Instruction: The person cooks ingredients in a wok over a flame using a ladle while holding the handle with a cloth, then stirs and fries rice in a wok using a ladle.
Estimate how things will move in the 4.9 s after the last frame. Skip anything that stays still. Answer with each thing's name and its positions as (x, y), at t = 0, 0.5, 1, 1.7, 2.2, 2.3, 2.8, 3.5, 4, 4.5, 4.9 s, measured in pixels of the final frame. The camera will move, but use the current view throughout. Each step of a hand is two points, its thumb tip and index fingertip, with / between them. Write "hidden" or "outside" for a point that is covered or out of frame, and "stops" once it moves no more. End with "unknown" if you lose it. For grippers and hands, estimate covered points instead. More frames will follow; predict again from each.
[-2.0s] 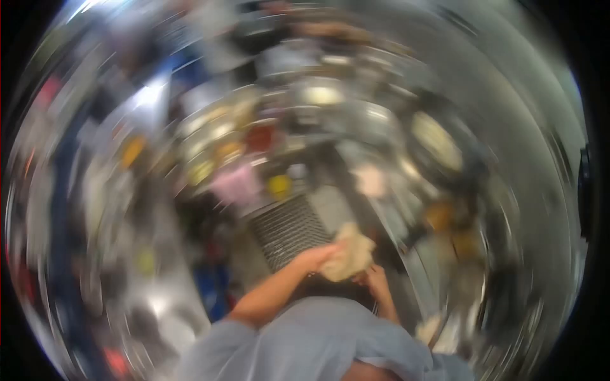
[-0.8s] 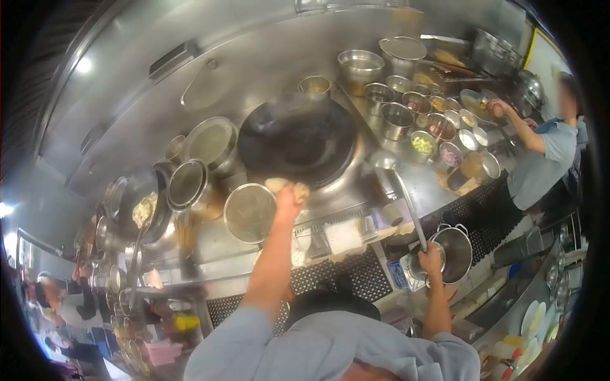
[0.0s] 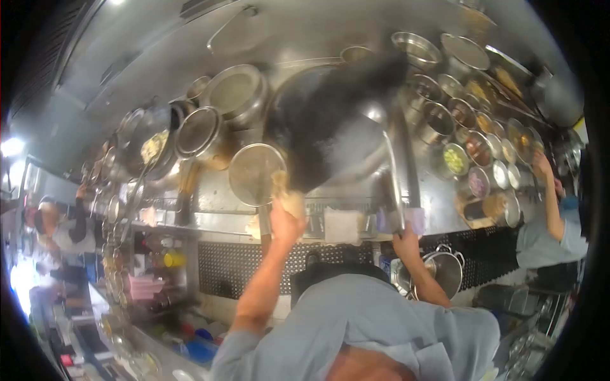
beige cloth: (288, 197) (310, 170) (295, 217) (242, 290) (293, 370) (295, 373) (248, 353) outside (164, 377) (170, 380) (163, 356)
large black wok: (329, 129) (329, 113) (322, 111) stops
long steel ladle with wooden grip: (393, 167) (442, 89) (433, 56) (368, 109) (348, 142) stops
small steel bowl for chopped vegetables: hidden hidden hidden hidden outside outside outside hidden hidden hidden (104, 343)
left hand: (301, 207)/(282, 189) (320, 173)/(319, 170) (285, 211)/(293, 212) (237, 287)/(239, 282) (284, 355)/(292, 355) (282, 361)/(291, 358) (240, 348)/(243, 343) outside/(153, 380) (159, 375)/(159, 375) outside (156, 362)/(157, 350)
right hand: (396, 233)/(403, 224) (441, 145)/(446, 135) (445, 51)/(443, 53) (394, 149)/(386, 142) (356, 258)/(357, 259) (350, 263)/(353, 264) (282, 284)/(287, 283) (140, 330)/(141, 328) outside (133, 378)/(133, 378) (117, 340)/(115, 339)

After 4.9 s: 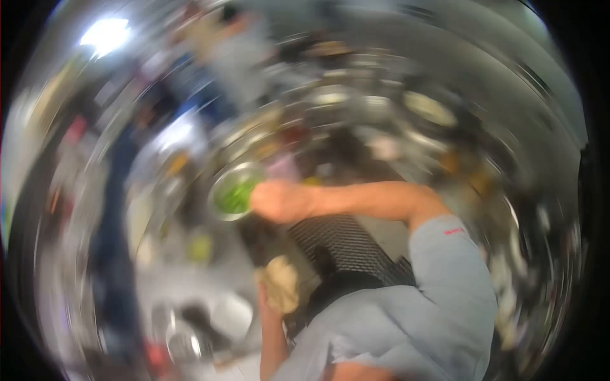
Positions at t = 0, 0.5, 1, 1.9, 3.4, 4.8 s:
beige cloth: (281, 284) (398, 278) (473, 283) (285, 278) (538, 264) (549, 242)
large black wok: (540, 230) (540, 230) (540, 230) (540, 230) (541, 232) (559, 212)
long steel ladle with wooden grip: (550, 263) (550, 263) (550, 263) (550, 263) (550, 263) (576, 244)
small steel bowl for chopped vegetables: (237, 191) (575, 186) (575, 225) (282, 286) hidden (313, 341)
left hand: (258, 281)/(277, 268) (392, 265)/(399, 263) (477, 272)/(471, 272) (293, 282)/(275, 277) (541, 258)/(541, 261) (553, 233)/(554, 240)
right hand: (265, 211)/(266, 207) (579, 207)/(576, 206) (575, 243)/(576, 243) (450, 263)/(446, 250) (496, 334)/(496, 333) unknown

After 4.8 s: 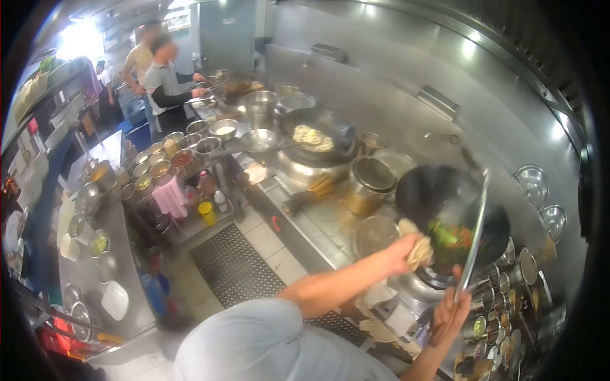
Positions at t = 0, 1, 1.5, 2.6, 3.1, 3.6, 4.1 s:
beige cloth: (417, 247) (239, 111) (242, 96) (242, 99) (245, 102) (245, 102) (241, 99)
large black wok: (452, 217) (259, 102) (268, 94) stops
long steel ladle with wooden grip: (476, 243) (281, 107) (270, 99) (257, 109) (257, 110) stops
left hand: (423, 236)/(426, 242) (243, 104)/(246, 103) (245, 89)/(245, 90) (245, 95)/(246, 95) (246, 96)/(251, 96) (247, 96)/(250, 96) (243, 93)/(245, 93)
right hand: (462, 291)/(460, 273) (268, 131)/(267, 127) (240, 123)/(246, 120) (229, 128)/(235, 125) stops

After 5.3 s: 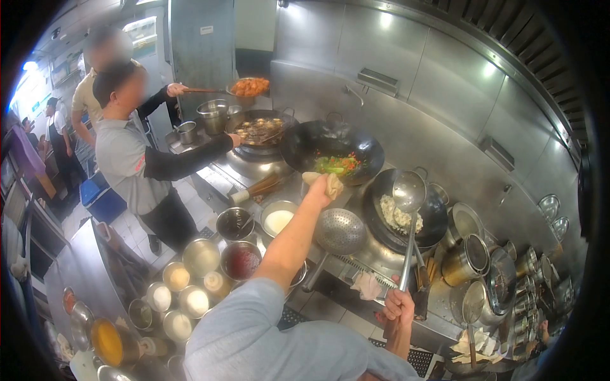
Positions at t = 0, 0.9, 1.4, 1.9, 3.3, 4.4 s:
beige cloth: (329, 184) (329, 184) (328, 183) (328, 184) (328, 184) (456, 272)
large black wok: (333, 153) (332, 154) (333, 153) (332, 154) (336, 154) (500, 239)
long steel ladle with wooden grip: (411, 241) (411, 242) (412, 245) (412, 243) (414, 247) (500, 358)
left hand: (330, 174)/(336, 175) (329, 174)/(336, 175) (330, 174)/(336, 175) (328, 174)/(336, 175) (329, 173)/(335, 176) (462, 262)/(461, 266)
right hand: (399, 291)/(396, 279) (399, 292)/(396, 280) (398, 293)/(396, 281) (400, 293)/(396, 281) (399, 296)/(397, 284) outside/(468, 380)

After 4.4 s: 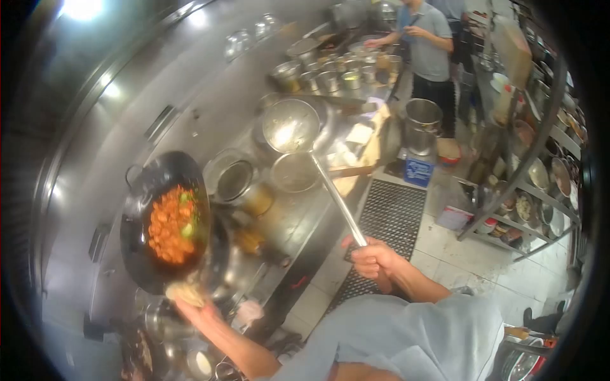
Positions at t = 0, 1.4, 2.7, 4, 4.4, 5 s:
beige cloth: (187, 292) (312, 125) (311, 130) (337, 124) (316, 111) (318, 115)
large black wok: (165, 223) (298, 99) (292, 106) (304, 105) (299, 97) (298, 100)
long steel ladle with wooden grip: (330, 188) (356, 64) (356, 49) (321, 90) (330, 87) (333, 89)
left hand: (177, 287)/(183, 286) (307, 122)/(310, 120) (307, 127)/(310, 125) (331, 118)/(329, 118) (314, 109)/(319, 109) (314, 112)/(319, 109)
right hand: (357, 254)/(347, 246) (366, 72)/(369, 74) (367, 47)/(361, 50) (349, 74)/(342, 75) (353, 68)/(344, 72) (354, 73)/(343, 77)

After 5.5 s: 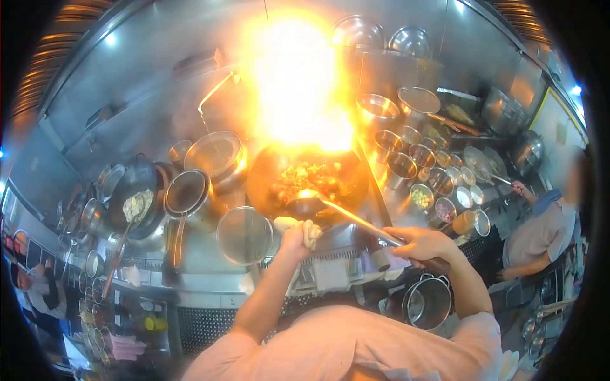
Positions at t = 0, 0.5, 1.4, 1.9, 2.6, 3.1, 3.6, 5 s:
beige cloth: (304, 231) (299, 229) (302, 237) (305, 229) (304, 239) (301, 244) (298, 240) (323, 302)
large black wok: (308, 181) (307, 180) (306, 179) (307, 180) (318, 179) (315, 181) (303, 183) (310, 225)
long steel ladle with wooden grip: (355, 218) (354, 212) (346, 203) (351, 209) (348, 207) (338, 227) (338, 227) (348, 273)
left hand: (305, 218)/(310, 220) (303, 228)/(307, 230) (305, 234)/(312, 235) (304, 225)/(313, 227) (311, 236)/(311, 232) (304, 236)/(314, 238) (310, 237)/(312, 238) (328, 298)/(333, 299)
right hand: (396, 253)/(383, 232) (386, 250)/(378, 228) (371, 236)/(368, 214) (379, 241)/(372, 220) (355, 224)/(354, 227) (348, 291)/(349, 284) (349, 255)/(350, 254) (319, 340)/(322, 342)

